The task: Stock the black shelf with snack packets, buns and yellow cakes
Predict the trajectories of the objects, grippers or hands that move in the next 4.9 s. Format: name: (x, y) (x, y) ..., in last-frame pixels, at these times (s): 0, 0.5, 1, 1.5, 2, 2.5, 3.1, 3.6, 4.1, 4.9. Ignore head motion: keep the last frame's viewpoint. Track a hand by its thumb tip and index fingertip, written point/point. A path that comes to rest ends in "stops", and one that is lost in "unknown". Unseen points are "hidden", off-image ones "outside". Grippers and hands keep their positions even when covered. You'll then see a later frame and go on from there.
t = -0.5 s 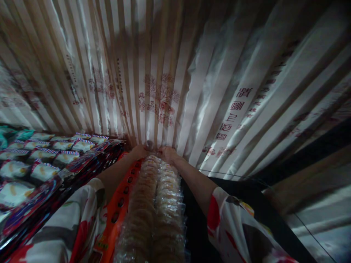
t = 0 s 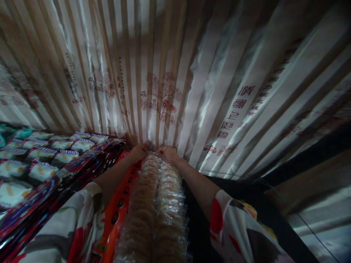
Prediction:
row of clear rice cracker packets: (143, 199) (142, 202) (142, 205) (142, 206) (141, 206) (140, 207) (140, 208) (140, 211) (140, 214) (140, 215)
left hand: (147, 155)/(148, 156) (148, 155)/(147, 156) (145, 153)/(144, 155) (146, 164)/(146, 165) (143, 162)/(145, 161) (143, 160)/(142, 160) (142, 167)/(142, 164) (142, 167)/(142, 167) (144, 172)/(141, 173) (140, 177)/(137, 176)
right hand: (158, 153)/(157, 155) (157, 157)/(157, 158) (158, 155)/(156, 156) (156, 164)/(156, 162) (158, 159)/(156, 158) (156, 168)/(155, 168) (156, 166)/(156, 167) (152, 172)/(155, 174) (153, 172)/(155, 173) (153, 178)/(153, 180)

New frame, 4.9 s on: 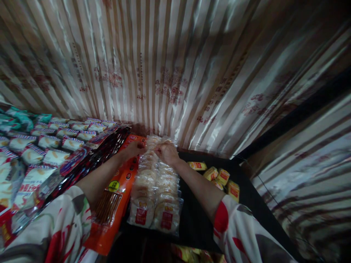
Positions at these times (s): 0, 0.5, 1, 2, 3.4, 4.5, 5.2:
right hand: (156, 151)/(156, 153) (153, 157)/(155, 160) (158, 155)/(157, 157) (155, 159)/(155, 160) (150, 175)/(151, 177) (150, 178)/(152, 181) (147, 182)/(149, 183)

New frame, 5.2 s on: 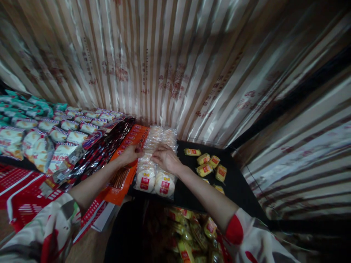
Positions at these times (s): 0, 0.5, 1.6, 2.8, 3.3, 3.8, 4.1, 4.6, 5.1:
row of clear rice cracker packets: (149, 159) (149, 159) (147, 158) (142, 161) stops
left hand: (144, 154)/(141, 155) (141, 150)/(137, 153) (144, 162)/(139, 162) (167, 128)/(167, 130) (166, 127)/(168, 127) (166, 130)/(167, 131) (166, 128)/(167, 131) (166, 129)/(166, 130) (166, 132)/(166, 133)
right hand: (151, 159)/(153, 160) (154, 160)/(155, 162) (150, 166)/(152, 165) (177, 131)/(175, 132) (177, 130)/(177, 130) (176, 133)/(175, 133) (177, 132)/(176, 132) (175, 135)/(175, 137) (176, 134)/(176, 136)

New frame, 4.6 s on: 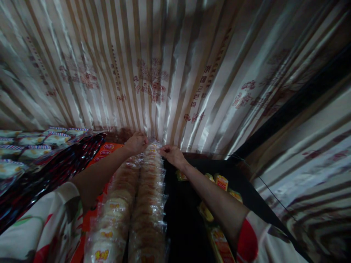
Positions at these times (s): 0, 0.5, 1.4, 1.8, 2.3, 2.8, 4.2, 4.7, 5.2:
row of clear rice cracker packets: (150, 191) (150, 193) (149, 196) (149, 198) (149, 199) (148, 199) (147, 202) stops
left hand: (146, 144)/(147, 145) (146, 148)/(146, 151) (144, 148)/(145, 150) (144, 152)/(145, 153) (145, 153)/(145, 154) (145, 153)/(145, 155) (145, 158)/(145, 159) (144, 162)/(144, 164) (145, 163)/(145, 164)
right hand: (159, 151)/(160, 153) (160, 150)/(160, 152) (156, 158)/(155, 159) (158, 155)/(157, 156) (159, 160)/(159, 162) (161, 164)/(160, 164) (159, 166)/(158, 168) (162, 165)/(163, 166) (158, 174)/(157, 177)

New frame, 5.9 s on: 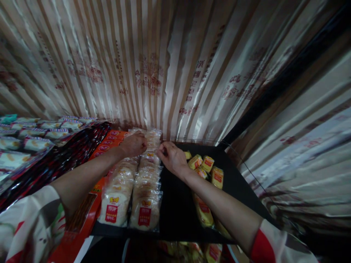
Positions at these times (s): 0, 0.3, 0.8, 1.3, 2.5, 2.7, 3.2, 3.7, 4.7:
left hand: (145, 147)/(144, 149) (145, 146)/(144, 147) (143, 153)/(142, 157) (143, 151)/(142, 155) (143, 159)/(144, 162) (143, 158)/(142, 160) (141, 163)/(139, 166) (141, 163)/(140, 167) (140, 171)/(139, 172)
right hand: (158, 151)/(160, 151) (154, 159)/(156, 161) (154, 156)/(156, 159) (157, 162)/(161, 167) (156, 170)/(157, 172) (157, 167)/(157, 170) (157, 163)/(158, 167) (156, 177)/(157, 179) (156, 183)/(159, 187)

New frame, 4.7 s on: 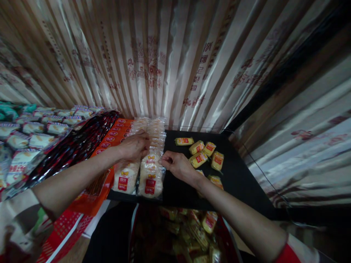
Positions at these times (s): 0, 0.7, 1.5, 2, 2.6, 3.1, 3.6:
left hand: (147, 151)/(146, 152) (149, 156)/(146, 155) (158, 196)/(160, 195) (157, 188)/(158, 176) (160, 183)/(151, 165) (159, 181)/(149, 163) (157, 179)/(149, 162)
right hand: (161, 162)/(164, 165) (157, 171)/(164, 175) (156, 167)/(161, 172) (169, 142)/(171, 136) (172, 133)/(164, 130) (170, 127)/(164, 125) (168, 128)/(160, 125)

